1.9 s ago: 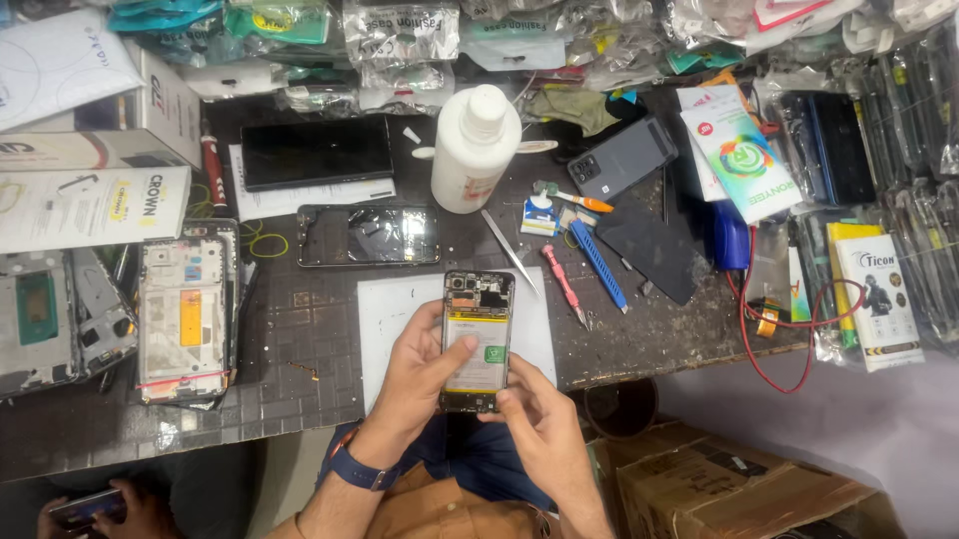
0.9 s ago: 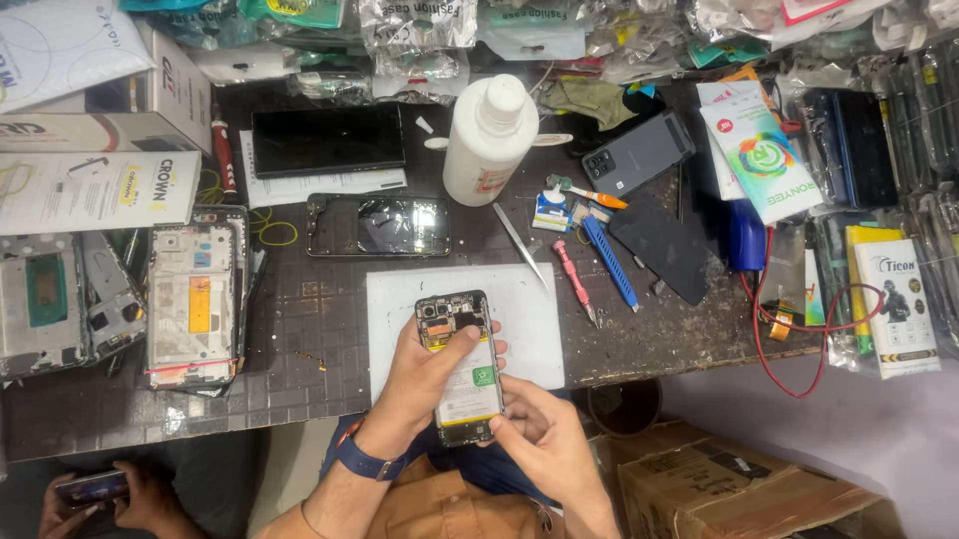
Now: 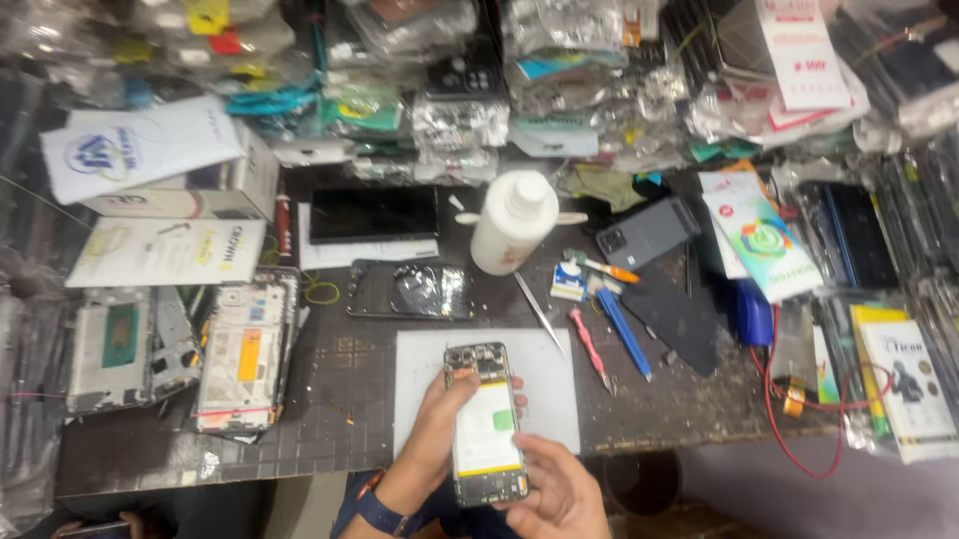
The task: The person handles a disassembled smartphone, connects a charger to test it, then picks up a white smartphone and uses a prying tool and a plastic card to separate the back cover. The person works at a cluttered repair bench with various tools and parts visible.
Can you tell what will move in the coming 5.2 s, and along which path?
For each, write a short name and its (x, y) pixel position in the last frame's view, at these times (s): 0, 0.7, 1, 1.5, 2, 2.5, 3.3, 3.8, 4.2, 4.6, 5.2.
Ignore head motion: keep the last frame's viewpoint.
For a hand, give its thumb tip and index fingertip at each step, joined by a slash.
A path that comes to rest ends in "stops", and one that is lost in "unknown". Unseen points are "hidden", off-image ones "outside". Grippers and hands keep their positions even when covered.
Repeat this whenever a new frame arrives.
metal tweezers: (536, 310) (536, 310) (536, 310) (536, 310) (544, 306) (537, 280) stops
right hand: (509, 504)/(514, 436) (513, 486)/(518, 448) (511, 487)/(523, 454) (567, 393)/(576, 376) (554, 339)/(567, 343) (546, 391)/(552, 377) (541, 411)/(547, 408) (665, 414)/(666, 419) (786, 315)/(799, 321) (778, 304)/(791, 312) (773, 297)/(792, 306)

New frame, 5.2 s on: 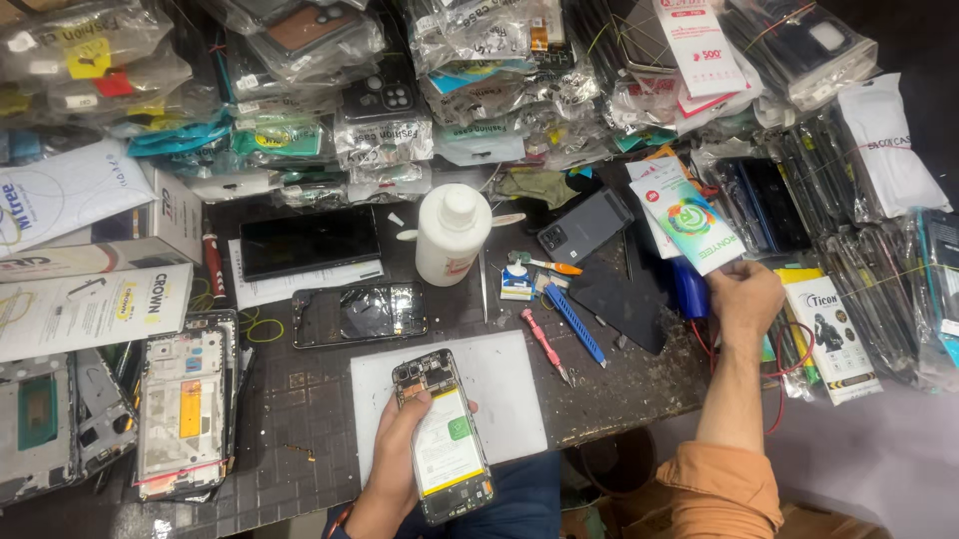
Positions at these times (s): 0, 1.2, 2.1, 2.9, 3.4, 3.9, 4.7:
opened smartphone with exposed battery: (444, 436) (444, 438) (434, 428) (441, 428) (450, 402) (477, 403) (482, 404)
blue and black plug adapter: hidden (738, 272) hidden (914, 390) outside outside outside
left hand: (425, 394)/(449, 384) (427, 393)/(451, 382) (419, 387)/(443, 374) (426, 388)/(446, 371) (447, 397)/(437, 359) (473, 397)/(468, 352) (481, 393)/(474, 352)
right hand: (708, 265)/(726, 271) (720, 264)/(733, 276) (727, 284)/(723, 229) (917, 391)/(909, 370) unknown

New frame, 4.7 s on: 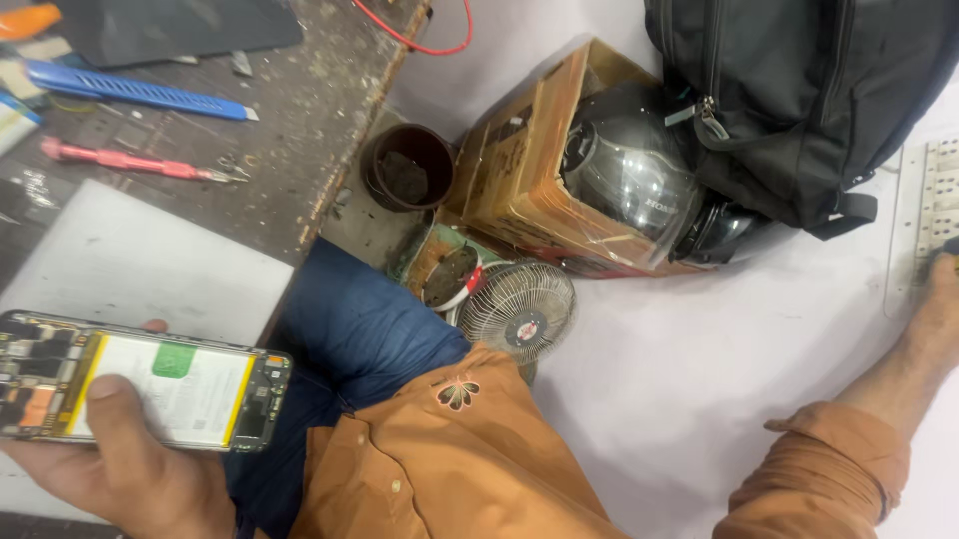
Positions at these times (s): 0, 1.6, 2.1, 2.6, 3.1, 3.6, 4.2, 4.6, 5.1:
opened smartphone with exposed battery: (142, 383) (150, 411) (172, 412) (157, 421) (113, 421) (137, 402) (158, 382) (154, 385) (133, 374)
left hand: (115, 384)/(35, 355) (114, 401)/(49, 378) (146, 400)/(110, 373) (140, 396)/(101, 364) (103, 399)/(70, 370) (51, 439)/(22, 387) (103, 429)/(115, 413) (87, 430)/(102, 411) (78, 442)/(68, 395)
right hand: (942, 247)/(932, 242) (664, 227)/(691, 204) (200, 443)/(160, 382) (172, 418)/(113, 377) (191, 506)/(87, 406) (232, 410)/(173, 373) (234, 325)/(168, 396) (220, 335)/(184, 382) (222, 390)/(205, 344)

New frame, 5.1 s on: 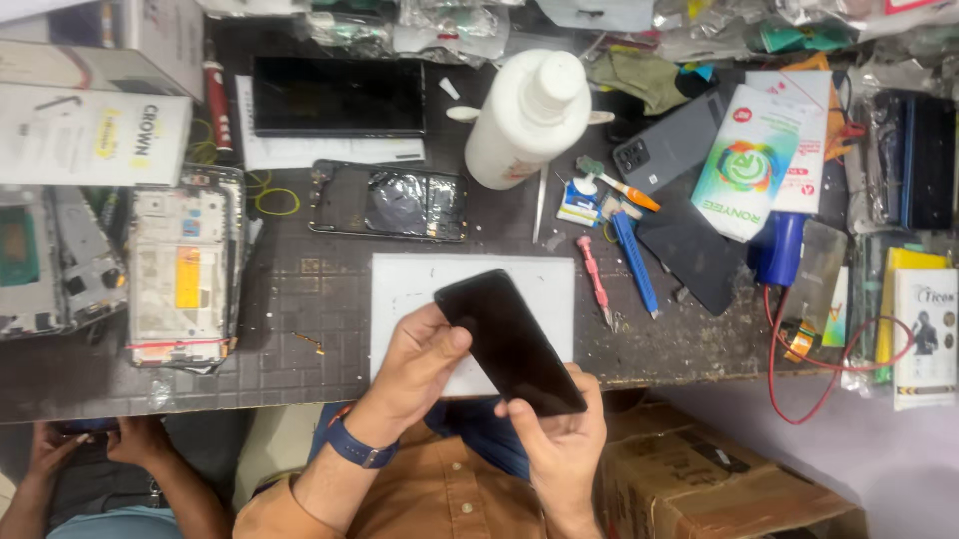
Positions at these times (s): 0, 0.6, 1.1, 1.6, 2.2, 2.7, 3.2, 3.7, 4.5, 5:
opened smartphone with exposed battery: (508, 343) (467, 357) (440, 344) (443, 347) (449, 347) (449, 348) (439, 342) (437, 342) (448, 337) (458, 327)
green and white Ronyes packet: (745, 165) (745, 165) (747, 163) (743, 163) outside outside outside stops
left hand: (462, 338)/(480, 310) (421, 334)/(490, 282) (434, 323)/(469, 273) (439, 327)/(471, 277) (439, 330)/(471, 278) (438, 328)/(469, 279) (434, 334)/(457, 283) (438, 351)/(462, 299) (453, 353)/(483, 312) (466, 348)/(485, 308)
right hand: (514, 401)/(541, 375) (524, 403)/(516, 394) (728, 208)/(780, 210) (740, 190)/(774, 196) outside outside outside unknown

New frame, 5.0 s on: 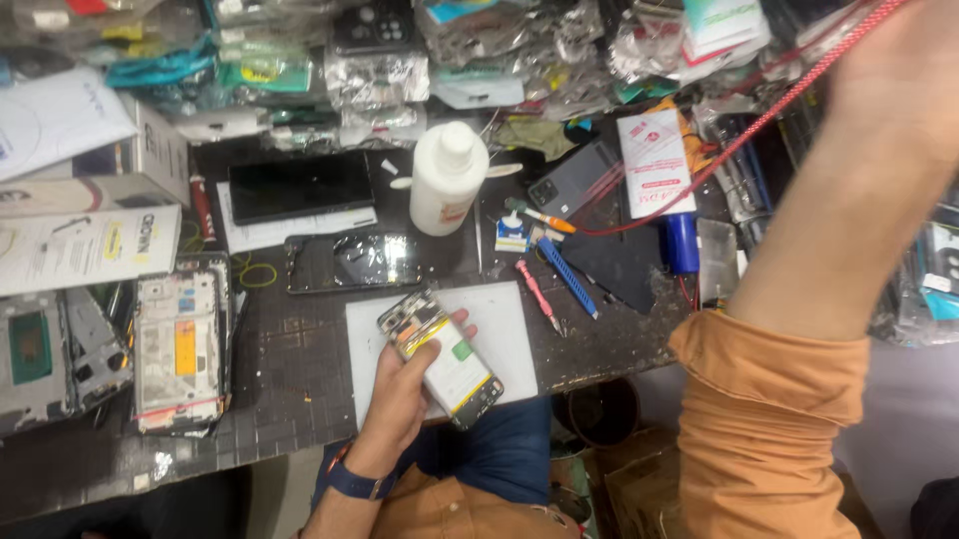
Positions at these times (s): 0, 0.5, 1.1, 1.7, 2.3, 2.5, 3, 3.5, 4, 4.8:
opened smartphone with exposed battery: (439, 358) (439, 338) (431, 332) (442, 316) stops
black wall charger: hidden hidden (668, 480) (621, 515) outside outside outside outside outside outside
red braided charging cable: hidden (617, 251) (572, 480) outside outside outside outside outside (589, 377) (726, 485)
left hand: (435, 341)/(449, 311) (445, 349)/(427, 309) (472, 388)/(413, 332) (618, 456)/(637, 468) outside outside outside outside (548, 475)/(559, 493) (542, 489)/(553, 502)

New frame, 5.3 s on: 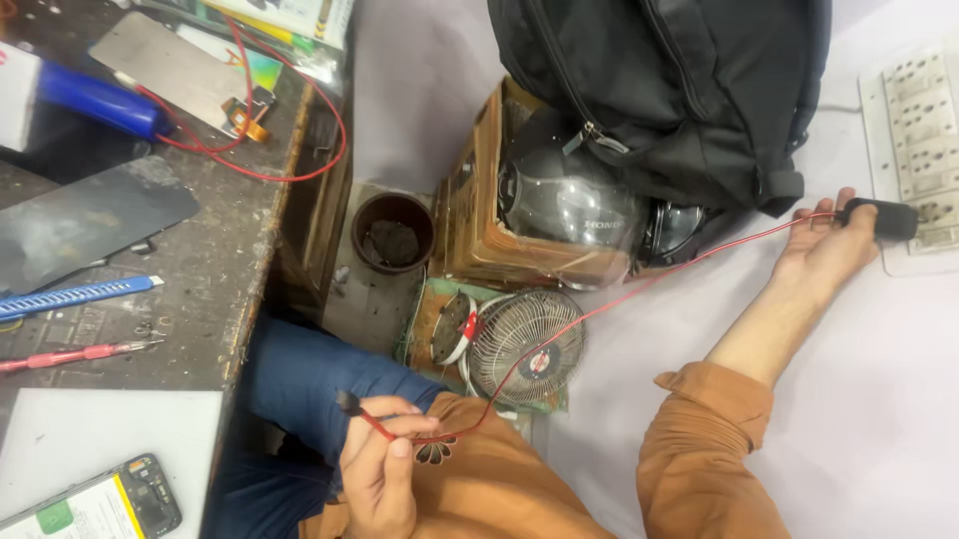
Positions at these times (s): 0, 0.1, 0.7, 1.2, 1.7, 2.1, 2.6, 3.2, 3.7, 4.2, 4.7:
opened smartphone with exposed battery: (82, 514) (82, 514) (82, 514) (82, 514) (82, 514) outside outside outside outside outside outside
black wall charger: (880, 220) (872, 216) (881, 193) hidden hidden hidden hidden hidden hidden hidden hidden
red braided charging cable: (599, 310) (598, 303) (610, 309) (442, 384) (359, 441) (357, 463) (354, 495) (384, 470) (391, 454) stops
left hand: (400, 436)/(425, 420) (403, 433)/(430, 422) (410, 432)/(431, 416) (381, 449)/(382, 422) (299, 525)/(273, 503) outside outside outside outside outside outside
right hand: (870, 206)/(857, 198) (869, 207)/(853, 197) (896, 184)/(877, 180) (424, 398)/(380, 356) outside outside/(75, 534) outside (247, 534)/(263, 532) (249, 530)/(283, 536) (244, 528)/(284, 533) outside/(290, 538)

